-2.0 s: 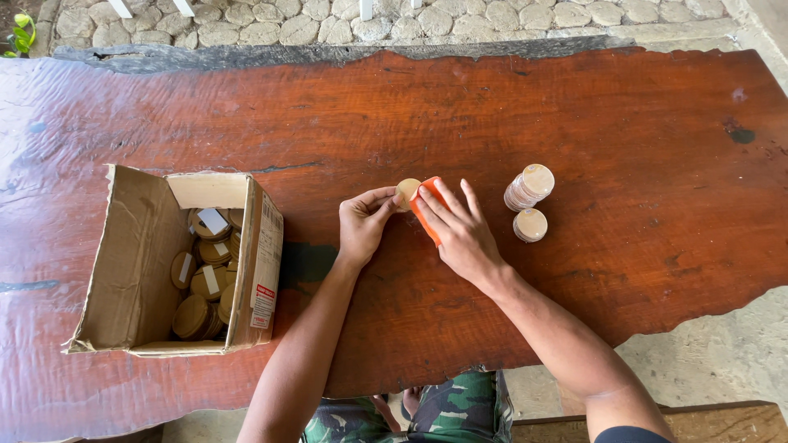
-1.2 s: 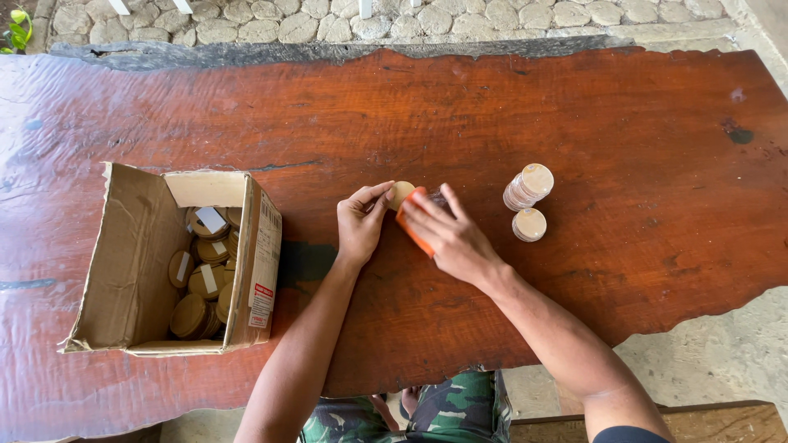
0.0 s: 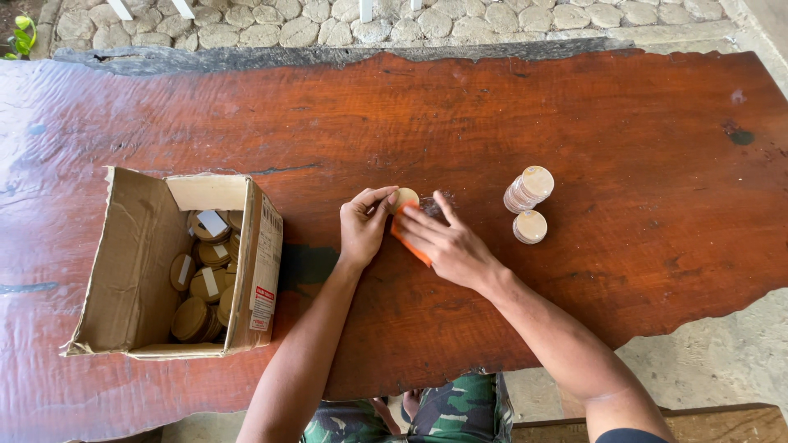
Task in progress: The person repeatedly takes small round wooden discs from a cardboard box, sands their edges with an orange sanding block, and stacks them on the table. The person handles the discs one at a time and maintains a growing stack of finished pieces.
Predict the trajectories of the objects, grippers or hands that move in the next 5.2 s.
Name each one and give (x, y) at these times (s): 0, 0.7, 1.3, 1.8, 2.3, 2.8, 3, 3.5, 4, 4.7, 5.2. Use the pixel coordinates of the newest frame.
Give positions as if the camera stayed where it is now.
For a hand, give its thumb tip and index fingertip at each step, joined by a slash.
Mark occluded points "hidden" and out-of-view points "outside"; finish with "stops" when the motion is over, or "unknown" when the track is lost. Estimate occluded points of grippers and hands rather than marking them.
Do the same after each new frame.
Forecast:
orange sanding block: (415, 234) (413, 236) (416, 230) (417, 229) (421, 222) (413, 236) (424, 218) (415, 236) (424, 221) (419, 225) (417, 233)
left hand: (394, 194)/(398, 186) (394, 194)/(397, 187) (394, 194)/(396, 187) (394, 195)/(397, 188) (394, 195)/(398, 188) (395, 195)/(398, 190) (396, 195)/(401, 190) (398, 196)/(402, 193) (401, 199)/(409, 199) stops
right hand: (425, 239)/(399, 231) (422, 240)/(399, 236) (427, 238)/(405, 232) (427, 236)/(404, 229) (434, 232)/(407, 218) (423, 242)/(398, 237) (438, 229)/(411, 211) (424, 238)/(399, 235) (439, 229)/(409, 214) (428, 232)/(406, 225) (429, 239)/(404, 233)

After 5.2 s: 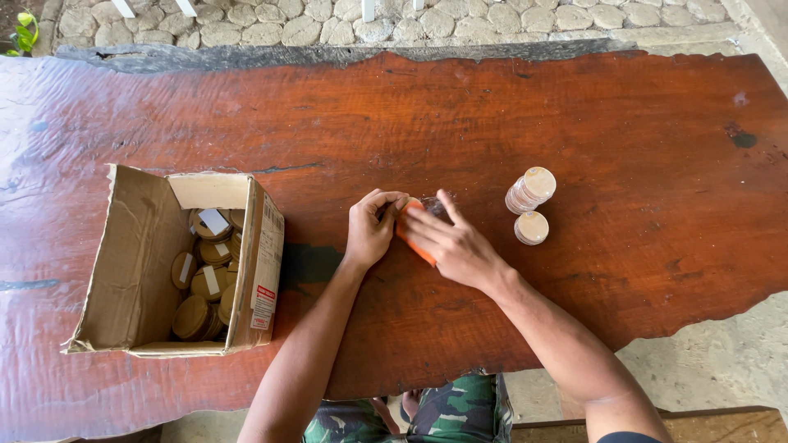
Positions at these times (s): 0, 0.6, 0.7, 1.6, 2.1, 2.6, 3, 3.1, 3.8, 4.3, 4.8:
orange sanding block: (419, 233) (416, 236) (420, 229) (417, 234) (422, 223) (423, 225) (417, 233) (421, 225) (421, 226) (426, 218) (420, 228)
right hand: (431, 239)/(406, 233) (425, 242)/(401, 237) (430, 233)/(406, 226) (425, 242)/(403, 237) (435, 232)/(410, 222) (435, 235)/(410, 223) (429, 237)/(406, 232) (433, 233)/(410, 225) (435, 234)/(408, 221) (439, 230)/(412, 213) (434, 235)/(406, 223)

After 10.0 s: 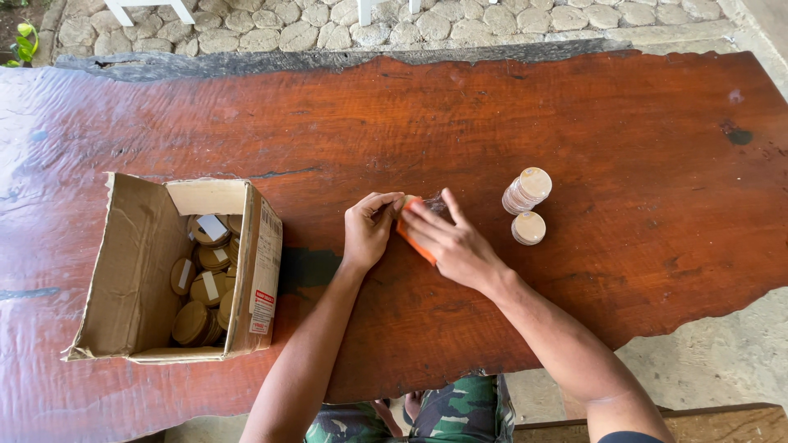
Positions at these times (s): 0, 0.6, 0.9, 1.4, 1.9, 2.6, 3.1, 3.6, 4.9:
small round wooden disc: (409, 209) (408, 209) (405, 208) (403, 205) (402, 204) (408, 204) (407, 204) (404, 203) (397, 196)
orange sanding block: (419, 231) (419, 230) (421, 226) (420, 226) (420, 226) (415, 235) (420, 224) (417, 234) (445, 208)
left hand: (398, 201)/(403, 197) (400, 202)/(406, 198) (397, 202)/(402, 197) (394, 199)/(397, 193) (392, 196)/(396, 191) (395, 198)/(398, 192) (397, 199)/(398, 192) (392, 198)/(395, 190) (384, 192)/(385, 185)
right hand: (431, 237)/(408, 231) (435, 235)/(405, 225) (438, 235)/(407, 221) (437, 232)/(408, 222) (439, 235)/(407, 223) (428, 243)/(402, 234) (436, 234)/(406, 218) (429, 239)/(405, 233) (455, 222)/(434, 195)

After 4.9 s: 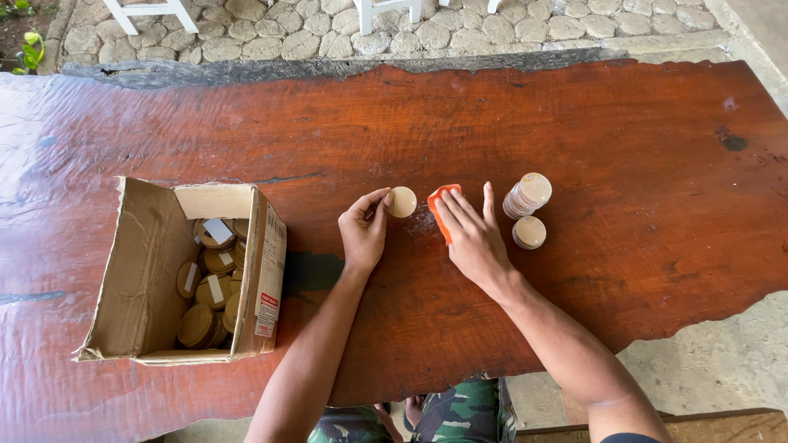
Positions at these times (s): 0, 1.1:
small round wooden disc: (400, 202) (431, 226)
left hand: (387, 197)/(388, 190) (418, 219)/(418, 203)
right hand: (457, 227)/(436, 201) (421, 242)/(433, 204)

